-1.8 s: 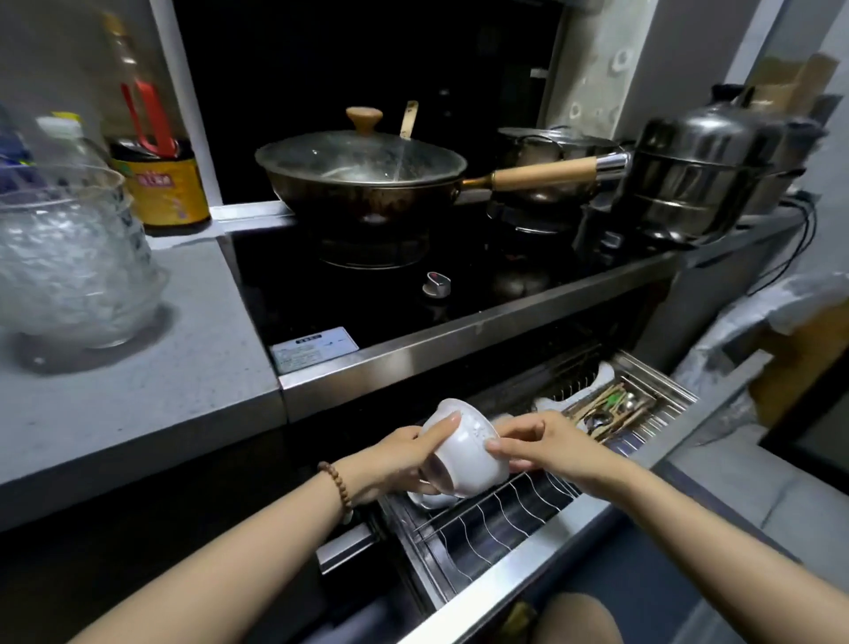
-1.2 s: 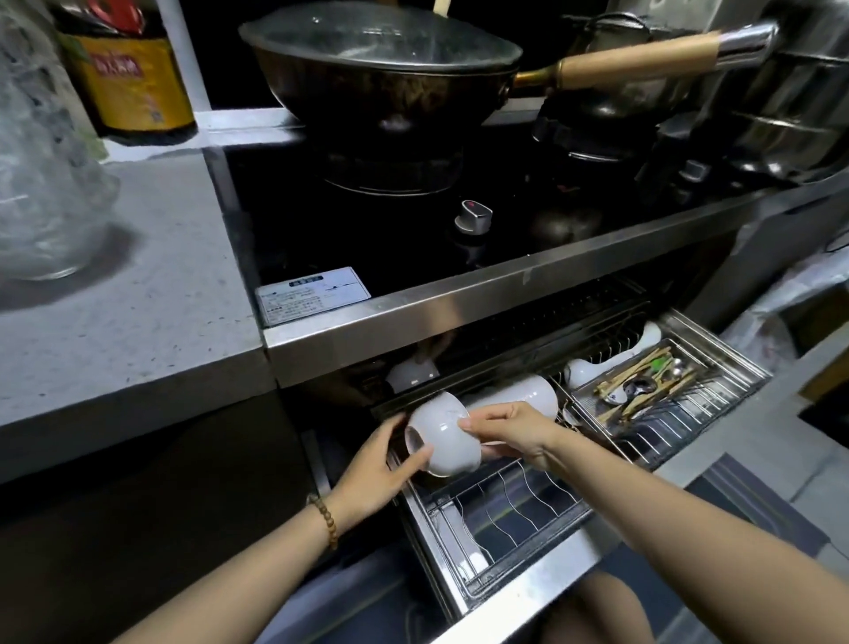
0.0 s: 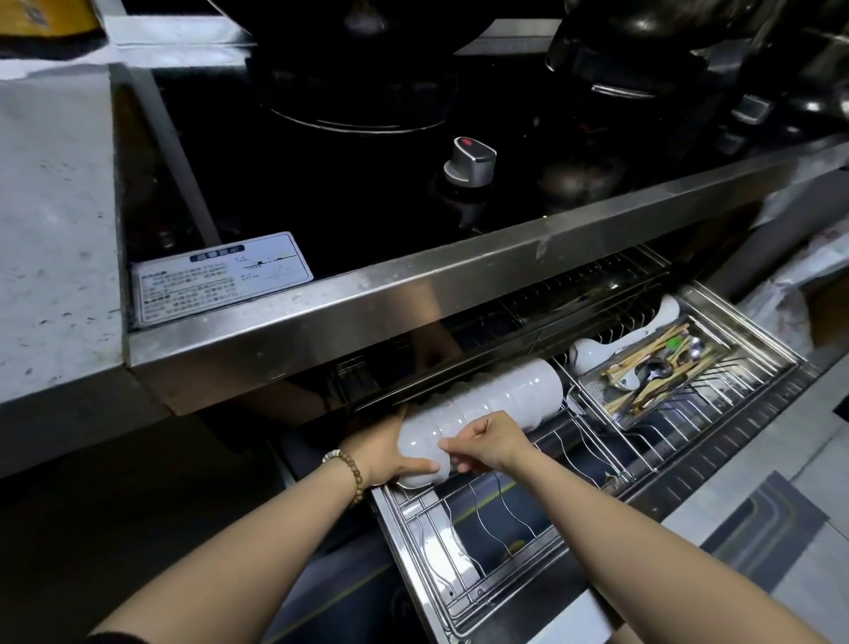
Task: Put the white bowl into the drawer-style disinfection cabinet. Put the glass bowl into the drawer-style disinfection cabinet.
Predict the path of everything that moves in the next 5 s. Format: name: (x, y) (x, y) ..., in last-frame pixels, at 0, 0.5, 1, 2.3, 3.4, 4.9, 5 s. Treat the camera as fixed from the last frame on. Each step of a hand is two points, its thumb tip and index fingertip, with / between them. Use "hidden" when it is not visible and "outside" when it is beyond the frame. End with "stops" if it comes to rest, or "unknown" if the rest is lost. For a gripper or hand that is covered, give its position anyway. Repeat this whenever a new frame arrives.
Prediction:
patterned glass bowl: outside outside outside outside outside (531, 501) (515, 502)
left hand: (443, 466)/(419, 404) (440, 468)/(420, 406) (426, 458)/(407, 400) unknown

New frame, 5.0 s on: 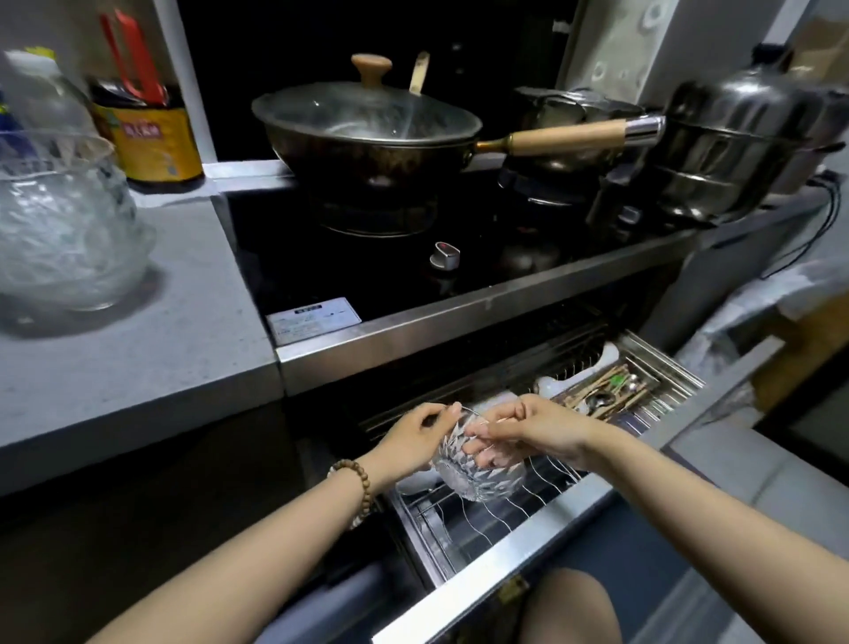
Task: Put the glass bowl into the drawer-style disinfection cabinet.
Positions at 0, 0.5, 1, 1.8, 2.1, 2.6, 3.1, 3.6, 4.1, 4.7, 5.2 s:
patterned glass bowl: (479, 455) (458, 498) (445, 519) (444, 527) stops
patterned glass bowl: (45, 183) (45, 183) (45, 183) (45, 183) (45, 183) (45, 183) (45, 183) (36, 183) outside (295, 154) (489, 369)
left hand: (462, 405)/(461, 413) (415, 490)/(403, 450) (419, 504)/(407, 458) (416, 496)/(401, 456) (438, 451)/(431, 419) (281, 209)/(281, 152) outside outside outside (160, 30)/(214, 68) (466, 315)/(459, 320)
right hand: (473, 431)/(465, 442) (456, 470)/(448, 478) (435, 493)/(429, 502) (445, 465)/(447, 468) (473, 392)/(466, 391) (348, 217)/(348, 178) (42, 160)/(62, 89) (21, 191)/(31, 175) outside/(13, 141) (222, 23)/(250, 82) (488, 328)/(464, 332)

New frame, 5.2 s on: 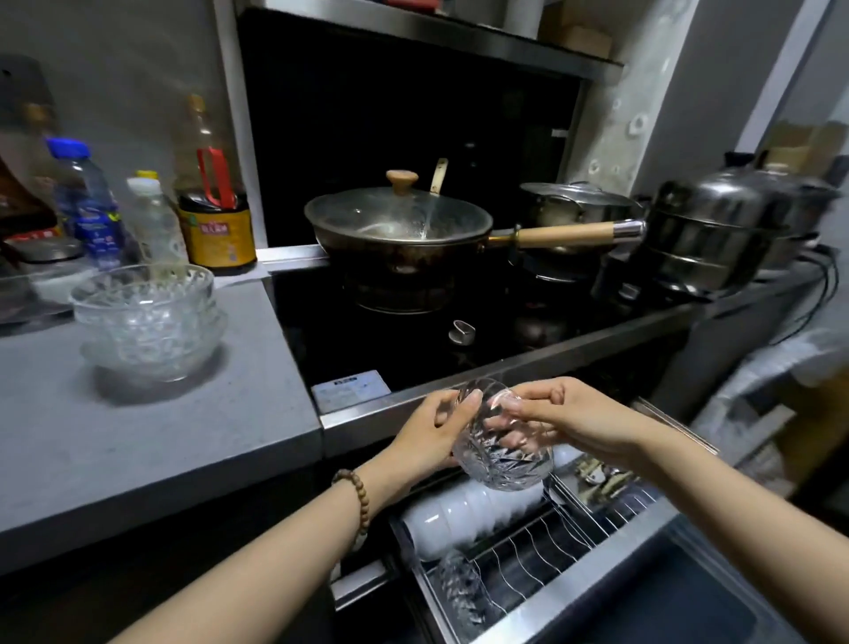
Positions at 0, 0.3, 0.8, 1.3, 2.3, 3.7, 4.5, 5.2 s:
patterned glass bowl: (503, 437) (505, 496) (505, 537) (492, 569) (486, 582) hidden hidden hidden
patterned glass bowl: (145, 303) (145, 303) (145, 303) (145, 303) (145, 303) (145, 303) (143, 299) (200, 257)
left hand: (482, 392)/(476, 392) (483, 454)/(486, 461) (472, 555)/(444, 508) (474, 579)/(443, 506) (474, 581)/(442, 507) (178, 286)/(180, 235) (134, 314)/(122, 293) (165, 225)/(154, 252)
right hand: (500, 403)/(480, 406) (501, 465)/(488, 470) (500, 508)/(494, 513) (483, 530)/(480, 540) (476, 547)/(480, 554) (271, 294)/(277, 249) (170, 314)/(180, 292) (208, 257)/(229, 267)

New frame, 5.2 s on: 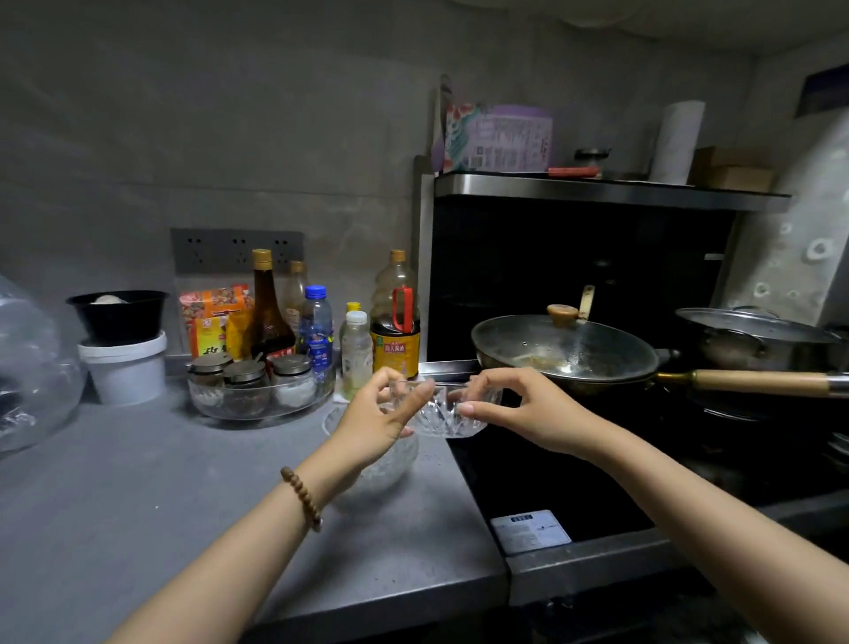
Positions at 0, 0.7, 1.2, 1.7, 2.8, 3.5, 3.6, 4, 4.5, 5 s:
patterned glass bowl: (446, 408) (780, 610) outside outside outside outside stops
left hand: (432, 386)/(410, 399) (728, 550)/(710, 534) outside outside outside outside/(704, 627) (712, 609)/(711, 579) (526, 432)/(526, 401) (356, 433)/(349, 401) (366, 454)/(363, 419)
right hand: (455, 410)/(464, 416) (776, 587)/(749, 581) outside outside outside outside/(746, 607) (762, 630)/(745, 563) (573, 476)/(565, 414) (407, 449)/(405, 401) (386, 451)/(385, 427)

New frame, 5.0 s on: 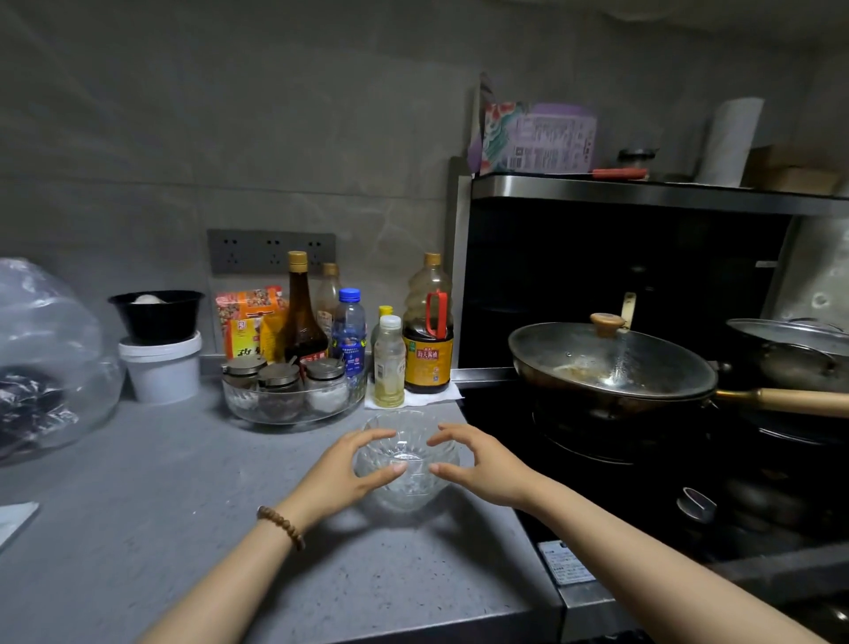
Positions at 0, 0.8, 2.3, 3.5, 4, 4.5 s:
patterned glass bowl: (407, 454) (437, 415) outside outside outside outside
left hand: (409, 469)/(402, 430) (440, 427)/(415, 429) outside outside outside (807, 626)/(801, 590)
right hand: (428, 465)/(425, 440) (458, 443)/(458, 432) outside outside outside outside/(831, 567)

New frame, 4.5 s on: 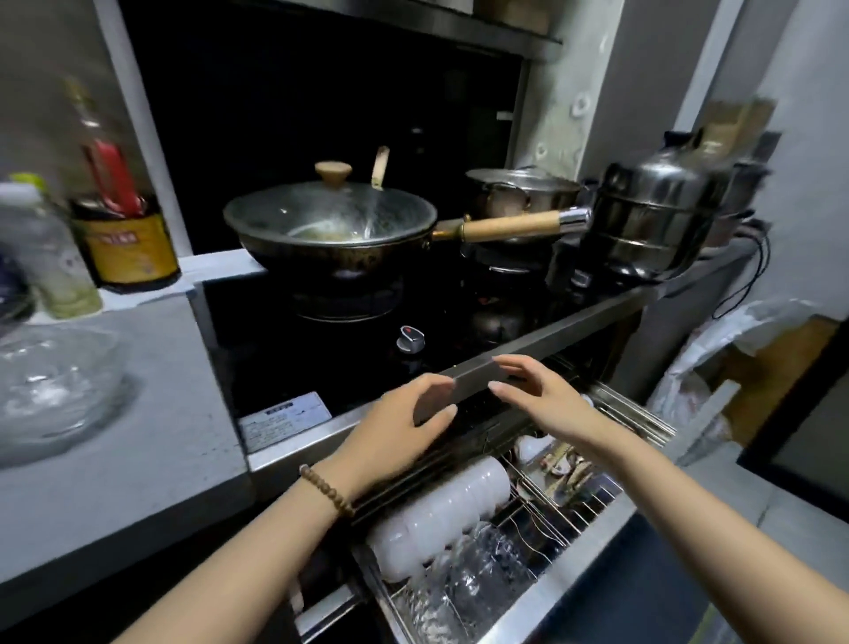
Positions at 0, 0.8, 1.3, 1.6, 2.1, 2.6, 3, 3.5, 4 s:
patterned glass bowl: (46, 378) (46, 378) (25, 381) (1, 377) (253, 340) (519, 432) (532, 477) (524, 515) (518, 538)
left hand: (455, 409)/(459, 383) outside (8, 408)/(12, 402) outside (238, 312)/(236, 335) (500, 397)/(507, 404) (495, 465)/(483, 450) (495, 527)/(469, 489) (495, 528)/(469, 491)
right hand: (488, 386)/(486, 358) (88, 362)/(102, 310) (47, 398)/(71, 385) (19, 375)/(51, 366) (262, 327)/(273, 331) (518, 410)/(514, 419) (524, 453)/(526, 466) (512, 487)/(520, 501) (499, 513)/(503, 525)

